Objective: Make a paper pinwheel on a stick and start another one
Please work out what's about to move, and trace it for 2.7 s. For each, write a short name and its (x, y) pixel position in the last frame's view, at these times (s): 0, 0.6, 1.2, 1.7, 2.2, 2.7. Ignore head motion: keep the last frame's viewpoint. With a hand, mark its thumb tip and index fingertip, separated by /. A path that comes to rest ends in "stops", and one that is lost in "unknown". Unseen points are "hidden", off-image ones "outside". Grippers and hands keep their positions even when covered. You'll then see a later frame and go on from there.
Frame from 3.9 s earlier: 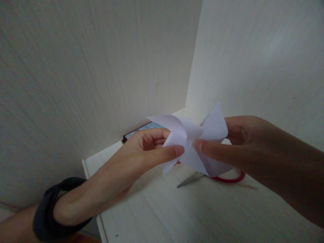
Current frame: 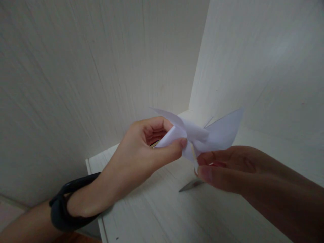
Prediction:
white paper pinwheel: (191, 138) (191, 136) (188, 130) (194, 139) (201, 146) (203, 149)
short cotton swab pin: (194, 157) (194, 156) (193, 151) (194, 161) (194, 166) hidden
left hand: (189, 144)/(187, 145) (187, 144)/(182, 146) (188, 143)/(182, 141) (180, 153)/(187, 149) (182, 150)/(195, 147) (195, 154)/(190, 145)
right hand: (190, 167)/(191, 176) (192, 165)/(190, 169) (187, 155)/(190, 169) (191, 159)/(193, 173) (190, 163)/(182, 160) (192, 161)/(182, 164)

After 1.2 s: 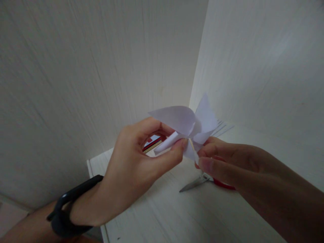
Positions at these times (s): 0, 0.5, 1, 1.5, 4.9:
white paper pinwheel: (188, 131) (194, 140) (202, 147) (203, 150) (210, 159)
short cotton swab pin: (194, 151) (195, 161) (195, 166) hidden hidden
left hand: (189, 144)/(183, 142) (181, 154)/(188, 150) (183, 151)/(195, 148) (195, 154)/(191, 146) (180, 194)/(197, 157)
right hand: (188, 156)/(191, 169) (192, 160)/(194, 174) (191, 164)/(183, 161) (193, 162)/(183, 165) (205, 171)/(188, 172)

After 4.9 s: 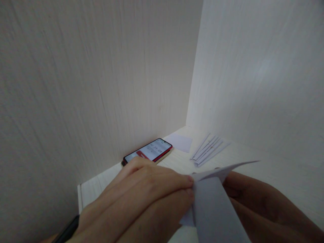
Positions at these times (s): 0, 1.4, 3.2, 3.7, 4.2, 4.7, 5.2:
white paper pinwheel: (207, 192) (196, 187) (191, 179) (189, 178) (189, 172) (190, 177) (192, 177)
left hand: (177, 237)/(192, 192) (180, 184)/(187, 185) (186, 182)/(187, 179) (186, 183)/(186, 180) (187, 184)/(186, 182) (187, 185)/(191, 184) (191, 183)/(202, 184)
right hand: (201, 208)/(185, 205) (196, 210)/(202, 215) (222, 210)/(192, 194) (221, 202)/(194, 179) (225, 218)/(191, 193) (216, 198)/(198, 195) (203, 193)/(193, 190)

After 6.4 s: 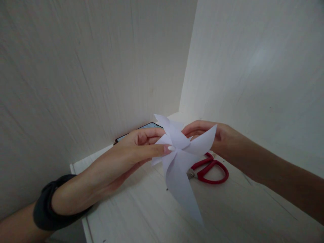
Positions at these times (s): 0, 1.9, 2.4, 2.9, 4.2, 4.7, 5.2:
white paper pinwheel: (176, 150) (242, 192) stops
short cotton swab pin: (171, 148) (239, 188) stops
rolled white paper stick: hidden hidden hidden (168, 171) (147, 144) (137, 136) (122, 126)
red-handled scissors: (193, 173) (193, 173) (193, 173) (193, 173) (190, 169) (197, 123) (188, 128)
right hand: (187, 140)/(182, 137) (220, 135)/(220, 133) (210, 131)/(211, 128) (172, 200)/(165, 185) (203, 167)/(198, 164) (198, 141)/(198, 137) (180, 163)/(185, 148)

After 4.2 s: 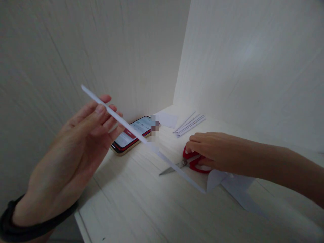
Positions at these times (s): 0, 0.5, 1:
rolled white paper stick: (144, 140) (133, 134) (117, 124)
red-handled scissors: (185, 162) (195, 117) (187, 123)
right hand: (198, 160)/(193, 157) (196, 137)/(195, 132) (180, 160)/(185, 144)

